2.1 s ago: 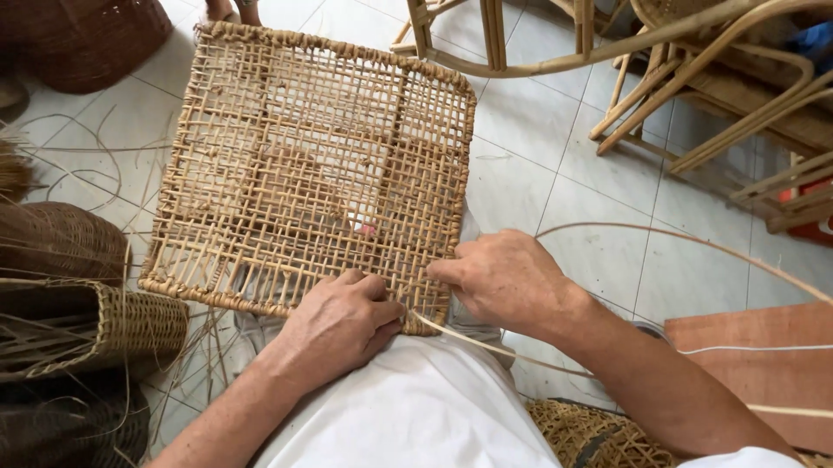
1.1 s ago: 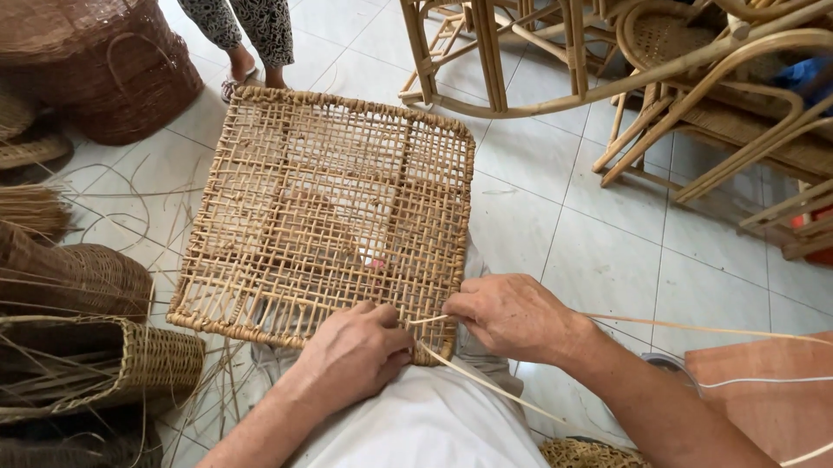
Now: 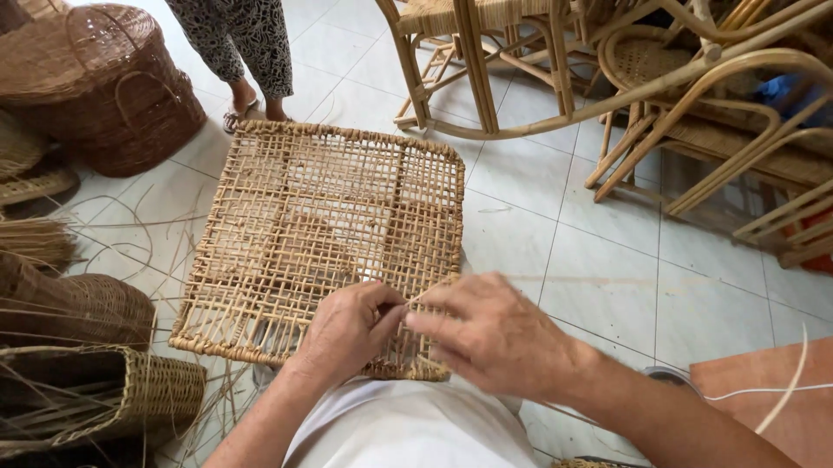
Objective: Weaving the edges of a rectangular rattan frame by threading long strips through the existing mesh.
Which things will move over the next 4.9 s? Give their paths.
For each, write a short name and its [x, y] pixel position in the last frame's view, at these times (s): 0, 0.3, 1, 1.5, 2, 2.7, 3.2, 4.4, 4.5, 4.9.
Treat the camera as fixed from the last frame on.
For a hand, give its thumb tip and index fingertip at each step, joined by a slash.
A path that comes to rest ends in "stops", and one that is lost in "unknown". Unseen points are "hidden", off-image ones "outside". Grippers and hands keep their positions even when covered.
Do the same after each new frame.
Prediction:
long thin rattan strip: [612, 279] [685, 192] [729, 316] [744, 339] [739, 357] [735, 351] [726, 358] [712, 361] [712, 361] [709, 319]
left hand: [399, 312]/[398, 313] [402, 311]/[401, 313] [425, 358]/[421, 355] [426, 366]/[422, 362] [427, 368]/[424, 363] [425, 367]/[424, 363] [397, 361]/[401, 346] [401, 379]/[420, 375] [400, 380]/[420, 377] [400, 378]/[402, 371]
right hand: [435, 352]/[411, 327] [444, 382]/[431, 358] [468, 339]/[442, 327] [456, 349]/[440, 344] [457, 353]/[441, 350] [455, 354]/[441, 348] [469, 333]/[453, 327] [456, 345]/[444, 343] [454, 342]/[442, 340] [430, 337]/[426, 337]

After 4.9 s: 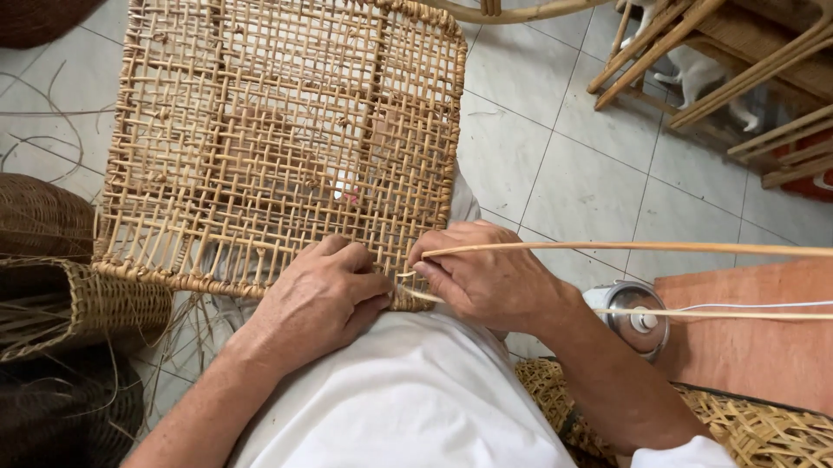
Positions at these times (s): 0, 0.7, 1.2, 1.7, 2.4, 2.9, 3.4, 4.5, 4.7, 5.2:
long thin rattan strip: [742, 248] [722, 101] [628, 38] [750, 127] [737, 180] [741, 230] [767, 158] [731, 185] [725, 191] [763, 174]
left hand: [383, 302]/[384, 295] [384, 303]/[380, 293] [382, 303]/[382, 293] [382, 298]/[372, 297] [380, 299]/[366, 296] [381, 300]/[373, 295] [382, 300]/[367, 296] [382, 275]/[376, 281] [377, 273]/[375, 285] [384, 274]/[381, 282]
right hand: [420, 260]/[414, 260] [374, 229]/[371, 230] [406, 240]/[416, 252] [438, 243]/[425, 252] [438, 254]/[425, 259] [441, 256]/[426, 256] stops

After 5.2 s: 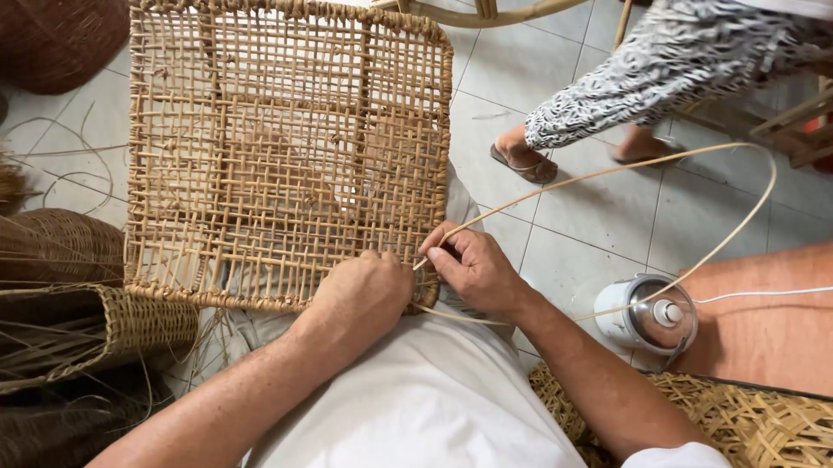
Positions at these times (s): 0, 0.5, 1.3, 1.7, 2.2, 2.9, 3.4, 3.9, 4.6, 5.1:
long thin rattan strip: [761, 149] [734, 220] [707, 188] [725, 145] [731, 126] [733, 250] [641, 227] [698, 139] [531, 171] [738, 240]
left hand: [383, 282]/[381, 290] [364, 295]/[359, 289] [381, 297]/[377, 287] [376, 291]/[369, 294] [387, 281]/[367, 280] [349, 285]/[338, 282] [361, 298]/[363, 290] [374, 292]/[369, 283] [376, 284]/[369, 280] [312, 288]/[311, 287]
right hand: [434, 255]/[423, 256] [422, 269]/[409, 267] [425, 260]/[415, 257] [420, 266]/[408, 261] [414, 255]/[404, 249] [420, 285]/[403, 265] [491, 419]/[479, 414] [463, 283]/[460, 240] [394, 301]/[415, 217] [411, 283]/[403, 243]

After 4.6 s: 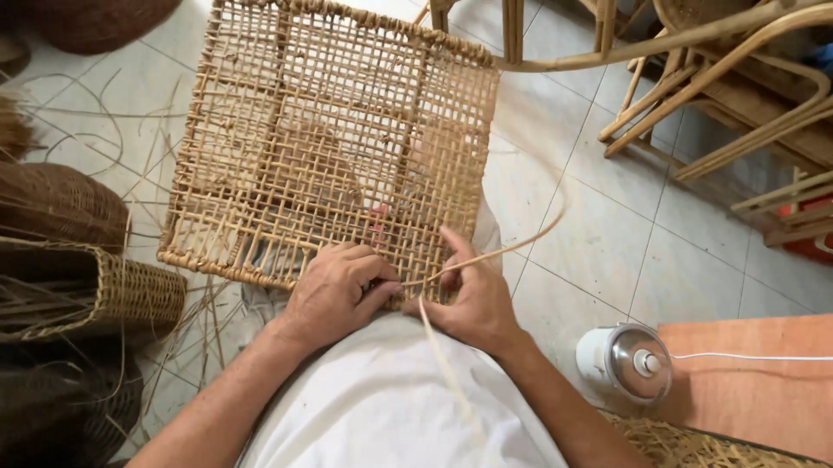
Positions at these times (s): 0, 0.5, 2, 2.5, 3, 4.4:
rectangular woven rattan frame: [333, 151] [339, 161] [333, 156] [341, 154] [331, 154] [301, 152]
long thin rattan strip: [562, 208] [744, 301] [575, 272] [294, 264] [193, 258] [200, 253]
left hand: [397, 290]/[390, 285] [336, 283]/[334, 282] [398, 294]/[382, 293] [204, 258]/[185, 262] [65, 253]/[80, 233] [401, 270]/[369, 269]
right hand: [410, 309]/[441, 232] [429, 294]/[427, 255] [430, 296]/[429, 276] [439, 290]/[435, 283] [431, 298]/[430, 293] [457, 258]/[447, 227]

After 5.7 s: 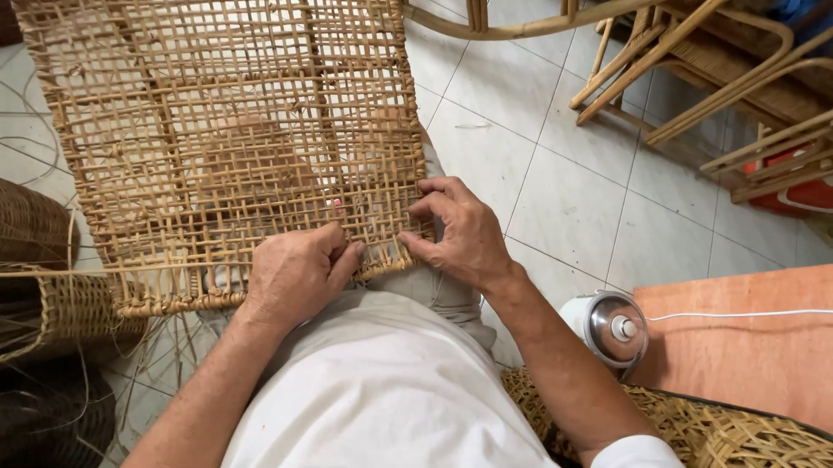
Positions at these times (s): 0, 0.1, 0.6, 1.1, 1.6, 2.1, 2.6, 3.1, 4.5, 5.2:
rectangular woven rattan frame: [232, 140] [232, 140] [247, 137] [239, 138] [232, 138] [249, 143] [232, 137] [242, 153] [244, 134] [257, 142]
long thin rattan strip: [130, 268] [130, 266] [135, 266] [134, 266] [138, 261] [124, 256] [125, 293] [130, 296] [126, 288] [53, 283]
left hand: [358, 250]/[327, 265] [358, 248]/[328, 264] [357, 254]/[325, 269] [358, 256]/[322, 268] [357, 253]/[323, 265] [343, 242]/[338, 232] [357, 236]/[343, 242] [352, 251]/[346, 251] [300, 266]/[299, 265] [215, 267]/[205, 257]
right hand: [403, 236]/[413, 213] [402, 236]/[412, 213] [452, 217]/[436, 199] [438, 232]/[431, 222] [426, 221]/[422, 220] [419, 227]/[419, 222] [412, 225]/[418, 226] [423, 230]/[415, 227] [431, 243]/[431, 208] [435, 257]/[426, 239]

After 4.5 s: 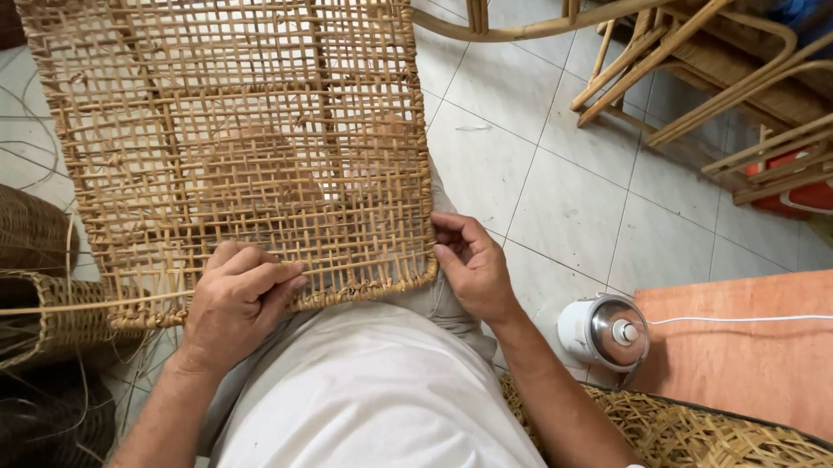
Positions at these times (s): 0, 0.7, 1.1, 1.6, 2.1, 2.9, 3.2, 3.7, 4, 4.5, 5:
rectangular woven rattan frame: [241, 146] [253, 154] [257, 165] [246, 160] stops
long thin rattan strip: [124, 302] [51, 297] [70, 233] [155, 290] [103, 169] [174, 220] [189, 240] [450, 222] [618, 341] [591, 329] [581, 287]
left hand: [298, 276]/[297, 274] [213, 278]/[203, 267] outside [378, 272]/[386, 250] [3, 215]/outside [332, 218]/[335, 216] [387, 250]/[392, 237] [168, 217]/[160, 212] [331, 249]/[340, 237] [360, 252]/[350, 256] [375, 277]/[387, 260]
right hand: [429, 250]/[428, 215] [433, 264]/[424, 247] [438, 258]/[421, 230] [410, 303]/[403, 249] [530, 202]/[522, 214] [570, 427]/[555, 396] [405, 263]/[406, 187] [508, 237]/[501, 242] [445, 226]/[428, 174] [405, 261]/[392, 253] [392, 252]/[399, 264]

